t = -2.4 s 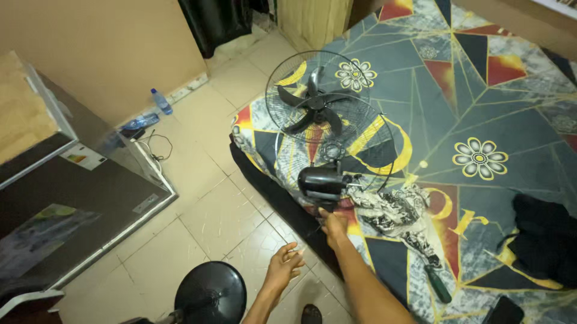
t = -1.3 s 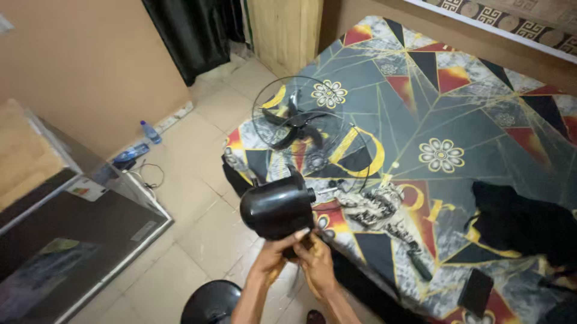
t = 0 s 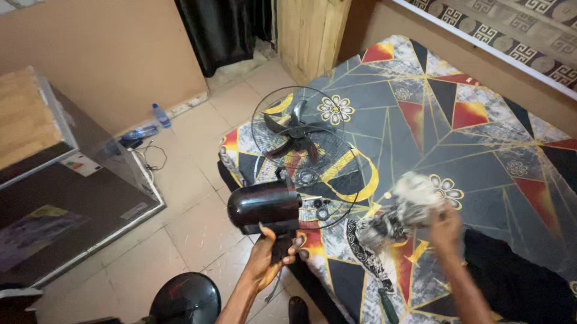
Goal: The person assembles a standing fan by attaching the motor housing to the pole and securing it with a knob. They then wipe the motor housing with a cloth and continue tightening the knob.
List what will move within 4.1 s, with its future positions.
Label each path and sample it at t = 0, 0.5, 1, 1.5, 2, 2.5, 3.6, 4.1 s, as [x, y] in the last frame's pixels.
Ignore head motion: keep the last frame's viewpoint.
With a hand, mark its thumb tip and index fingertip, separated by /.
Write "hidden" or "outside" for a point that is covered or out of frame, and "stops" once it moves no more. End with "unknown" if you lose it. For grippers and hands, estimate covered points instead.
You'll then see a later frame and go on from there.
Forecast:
black fan motor housing: [265, 207] [303, 283] outside outside outside outside outside outside
black and white patterned cloth: [404, 209] outside outside outside outside outside outside outside
left hand: [268, 227]/[292, 231] [263, 294]/[278, 287] outside outside outside outside outside outside
right hand: [431, 206]/[438, 198] outside outside outside outside outside outside outside

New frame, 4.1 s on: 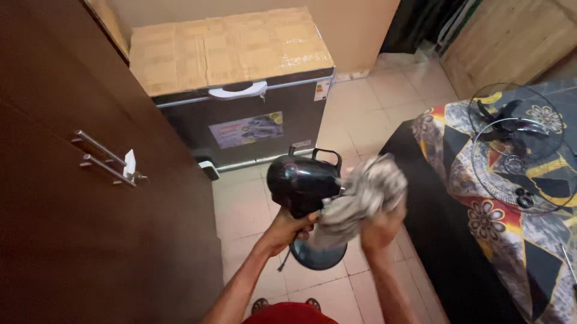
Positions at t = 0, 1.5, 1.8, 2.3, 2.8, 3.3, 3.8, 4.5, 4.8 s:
black fan motor housing: [303, 183] [319, 98] [327, 95] [333, 73] [346, 72] [351, 66] [390, 66] [426, 41] [432, 30]
black and white patterned cloth: [362, 198] [352, 87] [356, 65] [356, 71] [364, 52] [387, 46] [401, 30] [447, 26] [435, 42]
left hand: [316, 215]/[311, 207] [302, 104]/[320, 126] [317, 109]/[327, 113] [323, 58]/[337, 72] [333, 44]/[356, 71] [343, 39]/[365, 56] [386, 53]/[397, 67] [422, 30]/[433, 39] [432, 18]/[442, 25]
right hand: [343, 188]/[341, 170] [343, 88]/[353, 82] [348, 60]/[359, 59] [364, 65]/[368, 72] [369, 43]/[376, 40] [381, 38]/[387, 39] [378, 27]/[410, 25] [440, 13]/[454, 26] [464, 7]/[458, 22]

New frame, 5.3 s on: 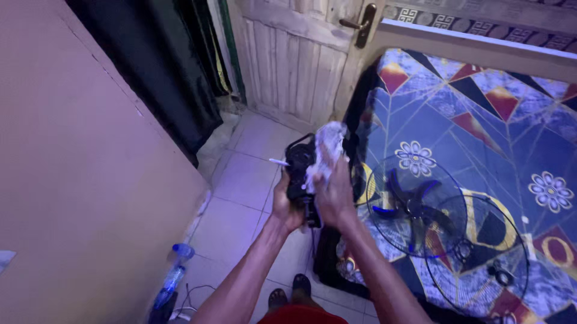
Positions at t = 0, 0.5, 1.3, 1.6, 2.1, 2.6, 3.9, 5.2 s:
black fan motor housing: [304, 169] [311, 104] [354, 129] [357, 170] [300, 151] [293, 141] [292, 153] [390, 298]
black and white patterned cloth: [328, 151] [334, 93] [324, 170] [318, 214] [270, 185] [273, 149] [285, 172] outside
left hand: [283, 168]/[310, 165] [297, 101]/[317, 103] [328, 112]/[340, 114] [313, 153]/[368, 135] [263, 124]/[309, 140] [266, 143]/[295, 149] [260, 157]/[301, 158] [397, 282]/[408, 291]
right hand: [315, 171]/[323, 145] [334, 98]/[338, 86] [334, 156]/[355, 162] [344, 208]/[360, 210] [280, 182]/[299, 190] [258, 153]/[280, 141] [272, 170]/[289, 182] outside

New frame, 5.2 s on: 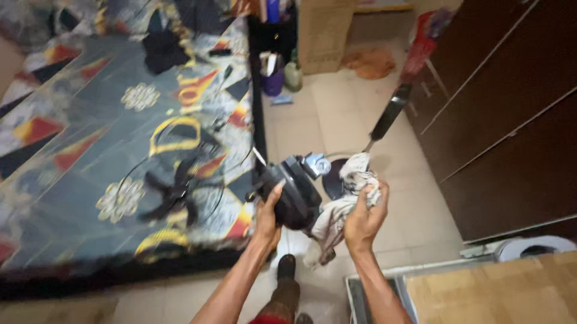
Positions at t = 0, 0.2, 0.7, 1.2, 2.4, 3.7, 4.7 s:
black fan motor housing: [291, 192] [302, 151] [317, 84] [305, 38] outside outside outside
black and white patterned cloth: [347, 196] [330, 126] [337, 90] [328, 66] outside outside outside
left hand: [279, 189]/[280, 180] [295, 143]/[298, 139] [307, 76]/[313, 77] [298, 29]/[301, 31] outside outside outside
right hand: [364, 188]/[364, 179] [321, 151]/[325, 132] [341, 80]/[340, 78] [325, 43]/[329, 43] outside outside outside

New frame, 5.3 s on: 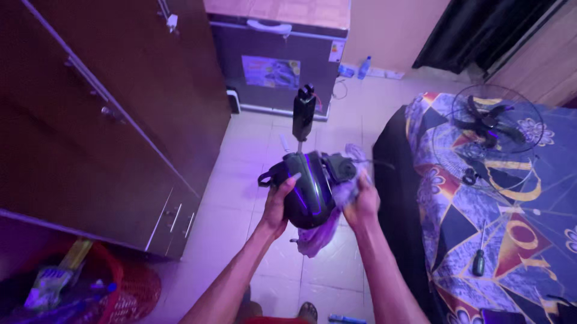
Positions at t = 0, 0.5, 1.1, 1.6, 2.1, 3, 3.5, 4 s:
black fan motor housing: [306, 189] [274, 160] [237, 121] [244, 75] [256, 66] [322, 80] [365, 69] [397, 39]
black and white patterned cloth: [341, 196] [306, 199] [246, 146] [277, 76] [308, 96] [323, 70] [388, 79] [413, 64]
left hand: [292, 181]/[296, 170] [268, 157]/[270, 146] [242, 143]/[237, 105] [250, 97]/[234, 62] [264, 74]/[258, 58] [316, 83]/[320, 86] [351, 56]/[368, 63] [384, 25]/[404, 33]
right hand: [363, 173]/[351, 164] [317, 163]/[315, 157] [254, 124]/[256, 110] [273, 79]/[275, 74] [339, 74]/[336, 79] [313, 82]/[321, 60] [382, 74]/[402, 74] [418, 64]/[422, 62]

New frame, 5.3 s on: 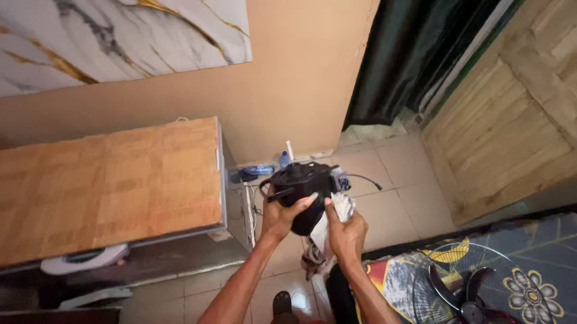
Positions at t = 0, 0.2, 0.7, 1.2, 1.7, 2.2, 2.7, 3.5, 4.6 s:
black fan motor housing: [303, 193] [307, 158] [333, 142] [322, 139] [221, 191] outside outside outside outside
black and white patterned cloth: [328, 227] [333, 189] [351, 191] [348, 182] [263, 197] outside outside outside outside
left hand: [311, 201]/[301, 179] [318, 166]/[307, 146] [329, 158]/[333, 128] [325, 156]/[320, 126] [236, 198]/[217, 178] outside outside outside outside
right hand: [329, 199]/[335, 201] [334, 171]/[340, 172] [367, 165]/[355, 168] [349, 164]/[342, 177] [255, 201]/[262, 178] outside outside outside outside

